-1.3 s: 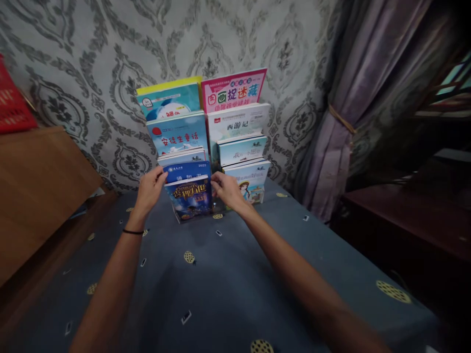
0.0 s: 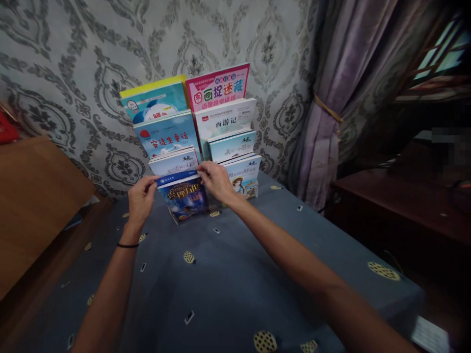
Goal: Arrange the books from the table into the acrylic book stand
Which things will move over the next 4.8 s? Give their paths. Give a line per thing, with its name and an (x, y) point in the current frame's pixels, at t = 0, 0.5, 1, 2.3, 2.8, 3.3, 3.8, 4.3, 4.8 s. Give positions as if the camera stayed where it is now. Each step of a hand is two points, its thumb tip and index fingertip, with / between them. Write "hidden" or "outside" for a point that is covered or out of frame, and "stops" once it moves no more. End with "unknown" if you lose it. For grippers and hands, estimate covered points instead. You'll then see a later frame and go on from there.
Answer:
blue notice booklet with white lettering: (179, 180) (179, 180) (178, 180) (193, 179) (194, 176) (194, 177) (195, 176) (194, 177) (179, 181)
left hand: (156, 183)/(161, 179) (157, 185)/(163, 182) (157, 185)/(163, 182) (187, 183)/(192, 172) (187, 183)/(193, 170) (187, 184)/(195, 171) (188, 184)/(196, 172) (186, 184)/(191, 171) (157, 192)/(160, 189)
right hand: (199, 172)/(195, 174) (200, 174)/(196, 176) (200, 174)/(195, 173) (199, 180)/(199, 175) stops

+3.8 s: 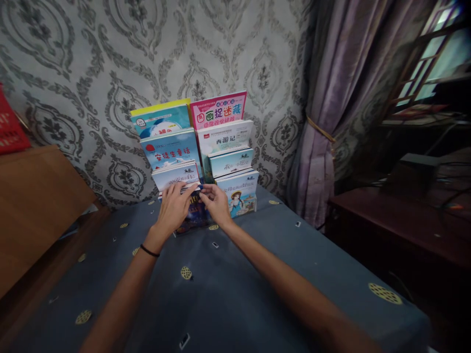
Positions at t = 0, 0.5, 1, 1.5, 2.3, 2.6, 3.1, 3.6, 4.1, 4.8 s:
blue notice booklet with white lettering: (196, 188) (195, 190) (180, 193) stops
dark blue storybook with gold title: (191, 211) (191, 211) (177, 213) stops
left hand: (188, 196)/(196, 185) (186, 196)/(192, 184) (158, 203)/(160, 200) (159, 202)/(162, 204) (163, 208)/(165, 210) (164, 213)/(168, 215) (164, 211)/(169, 211) (166, 213)/(169, 216) (162, 211)/(168, 213) (156, 205)/(162, 203)
right hand: (200, 193)/(202, 187) (201, 190)/(198, 186) (200, 193)/(198, 191) (202, 195)/(199, 194) (200, 198)/(200, 198) (201, 199)/(201, 199) (201, 197)/(201, 197) (202, 200)/(202, 202) stops

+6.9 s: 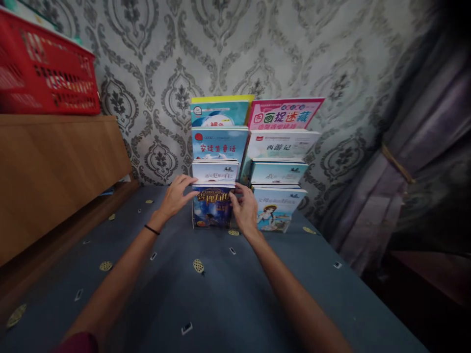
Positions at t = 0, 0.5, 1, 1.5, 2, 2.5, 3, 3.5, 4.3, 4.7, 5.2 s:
left hand: (199, 190)/(199, 181) (194, 192)/(194, 185) (194, 192)/(196, 183) (195, 192)/(196, 185) (194, 191)/(195, 184) (194, 191)/(196, 184) (194, 191)/(195, 183) (194, 192)/(193, 184) (194, 192)/(193, 182) (196, 194)/(194, 182) (195, 202)/(189, 187)
right hand: (232, 193)/(233, 184) (231, 193)/(233, 182) (231, 194)/(233, 183) (231, 193)/(234, 191) (232, 193)/(233, 192) (231, 194)/(235, 189) (231, 192)/(235, 189) (231, 192)/(236, 191) (232, 193)/(235, 186) (233, 193)/(237, 184) (237, 218)/(234, 208)

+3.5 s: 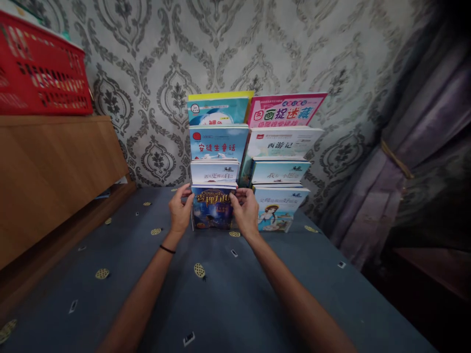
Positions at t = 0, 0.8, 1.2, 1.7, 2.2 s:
left hand: (192, 194)/(191, 185) (193, 194)/(192, 184) (195, 196)/(193, 183) (194, 204)/(187, 188) (161, 260)/(166, 255)
right hand: (231, 193)/(236, 192) (232, 194)/(235, 186) (233, 194)/(237, 184) (238, 220)/(235, 209) (234, 256)/(228, 257)

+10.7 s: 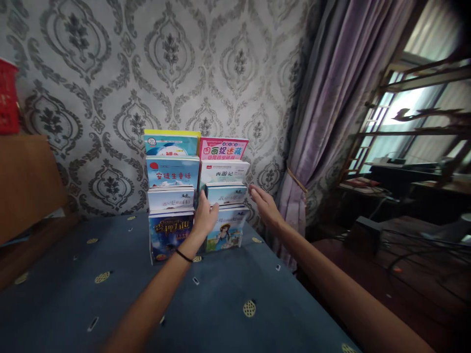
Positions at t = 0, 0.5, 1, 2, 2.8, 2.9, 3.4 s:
left hand: (218, 203)/(204, 187) (218, 205)/(206, 187) (213, 217)/(205, 197) (218, 230)/(207, 211) (219, 230)/(207, 209) (219, 231)/(207, 207) (216, 233)/(214, 207)

